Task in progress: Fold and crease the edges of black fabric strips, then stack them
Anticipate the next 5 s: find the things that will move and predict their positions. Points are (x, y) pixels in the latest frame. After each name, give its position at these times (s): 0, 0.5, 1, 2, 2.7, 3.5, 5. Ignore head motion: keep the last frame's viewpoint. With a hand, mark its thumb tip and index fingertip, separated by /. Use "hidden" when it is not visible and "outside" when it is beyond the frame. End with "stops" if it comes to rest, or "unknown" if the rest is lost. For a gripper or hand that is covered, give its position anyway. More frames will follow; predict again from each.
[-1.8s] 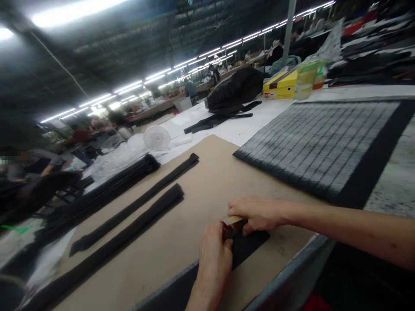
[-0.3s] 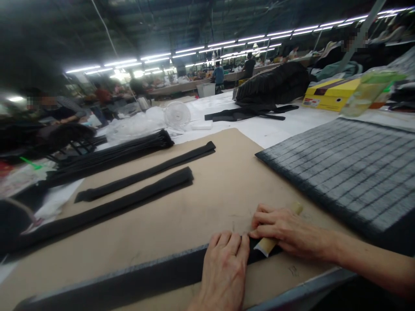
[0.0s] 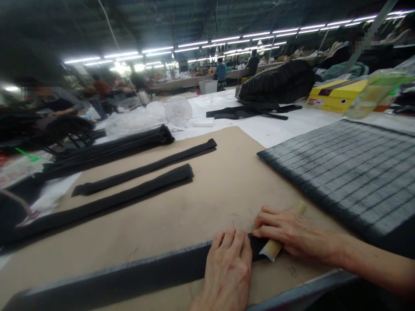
bamboo creasing tool: (284, 232) (288, 234) (293, 229) (266, 211) (254, 215) (234, 217) (192, 225)
black fabric strip with glued edge: (146, 276) (152, 274) (148, 276) (154, 275) (159, 273) (162, 271) (140, 278)
left hand: (245, 248)/(249, 235) (249, 251)/(252, 235) (254, 255)/(254, 235) (257, 263)/(250, 241) (242, 273)/(232, 248) (225, 283)/(210, 256) (169, 292)/(159, 271)
right hand: (270, 233)/(257, 241) (272, 235)/(257, 242) (286, 235)/(257, 237) (245, 226)/(247, 229) (235, 235)/(244, 238) (213, 243)/(220, 245) (170, 252)/(169, 258)

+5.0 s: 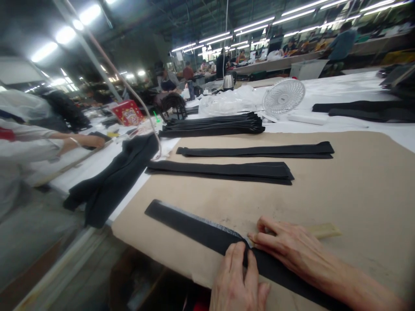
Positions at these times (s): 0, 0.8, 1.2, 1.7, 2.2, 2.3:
bamboo creasing tool: (300, 235) (268, 223) (257, 220) (243, 216) (227, 211) (224, 210)
black fabric strip with glued edge: (230, 245) (224, 243) (217, 241) (206, 237) (196, 232) (194, 231)
left hand: (261, 279)/(253, 254) (211, 247)/(221, 237) (204, 239)/(208, 228) (185, 230)/(194, 222) (181, 230)/(184, 217) (175, 227)/(184, 218)
right hand: (263, 244)/(259, 248) (233, 231)/(230, 234) (223, 227)/(221, 230) (210, 223)/(209, 226) (199, 218)/(195, 220) (197, 217)/(193, 218)

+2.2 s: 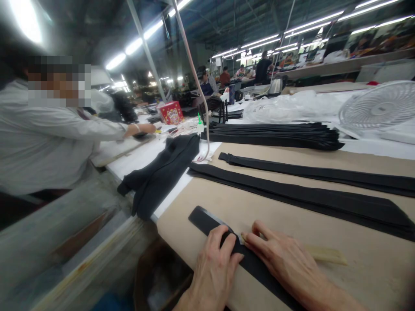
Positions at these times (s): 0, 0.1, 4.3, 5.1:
black fabric strip with glued edge: (253, 264) (250, 262) (411, 191) (411, 191)
left hand: (233, 255)/(238, 239) (226, 249)/(237, 240) unknown

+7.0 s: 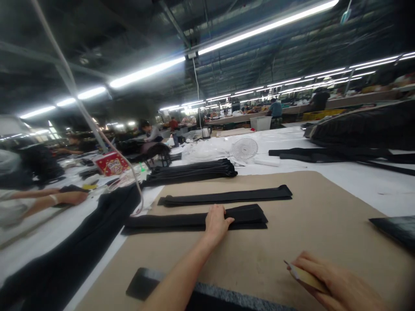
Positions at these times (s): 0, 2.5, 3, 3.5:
bamboo creasing tool: (309, 279) hidden hidden outside
plain black fabric strip: (198, 220) outside outside outside
left hand: (231, 215)/(225, 211) (181, 291)/(171, 294) (176, 292)/(167, 296) (177, 292)/(167, 297)

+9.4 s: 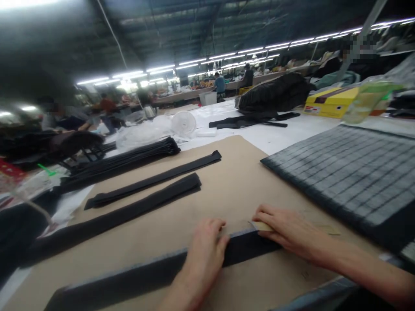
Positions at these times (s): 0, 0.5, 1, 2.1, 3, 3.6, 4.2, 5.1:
bamboo creasing tool: (285, 229) (281, 220) (284, 226) (302, 225) (309, 224) (285, 208) (270, 214) (235, 219)
black fabric strip with glued edge: (167, 269) (194, 258) (195, 257) (171, 267) (171, 266) (177, 263) (183, 261) (178, 263)
plain black fabric strip: (167, 274) (196, 262) (196, 261) (172, 272) (171, 271) (177, 268) (184, 266) (177, 268)
left hand: (217, 237)/(220, 229) (240, 236)/(248, 233) (249, 239)/(259, 240) (262, 243)/(265, 240) (272, 250)/(272, 239) (278, 256)/(268, 235) (255, 265)/(246, 243) (229, 281)/(213, 255)
right hand: (265, 230)/(254, 229) (265, 230)/(262, 227) (273, 231)/(273, 236) (292, 230)/(275, 237) (298, 231)/(277, 236) (262, 221)/(258, 222) (252, 233)/(256, 238) (218, 241)/(220, 248)

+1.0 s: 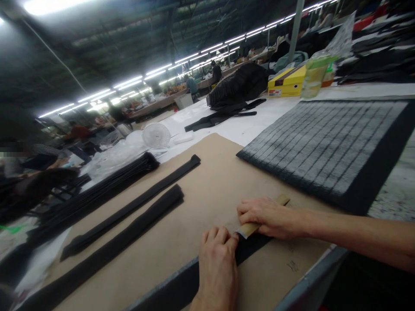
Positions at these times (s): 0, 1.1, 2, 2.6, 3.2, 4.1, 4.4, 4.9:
bamboo creasing tool: (261, 219) (275, 213) (280, 210) (255, 202) (244, 212) (213, 229) (204, 232) (187, 242)
black fabric strip with glued edge: (178, 287) (157, 308) (159, 305) (165, 299) (172, 294) (166, 298) (164, 299) (156, 303)
plain black fabric strip: (180, 291) outside outside (167, 304) (173, 299) (166, 305) (164, 306) (156, 310)
left hand: (232, 244)/(243, 240) (245, 243)/(248, 239) (256, 247)/(254, 235) (261, 253)/(250, 233) (242, 271)/(230, 250) (222, 297)/(200, 274) (209, 303)/(189, 282) outside/(169, 295)
right hand: (252, 227)/(253, 233) (268, 221)/(255, 232) (273, 219)/(258, 230) (238, 222)/(238, 222) (232, 237)/(239, 240) (199, 259)/(205, 265) (190, 264)/(197, 269) (173, 275)/(178, 282)

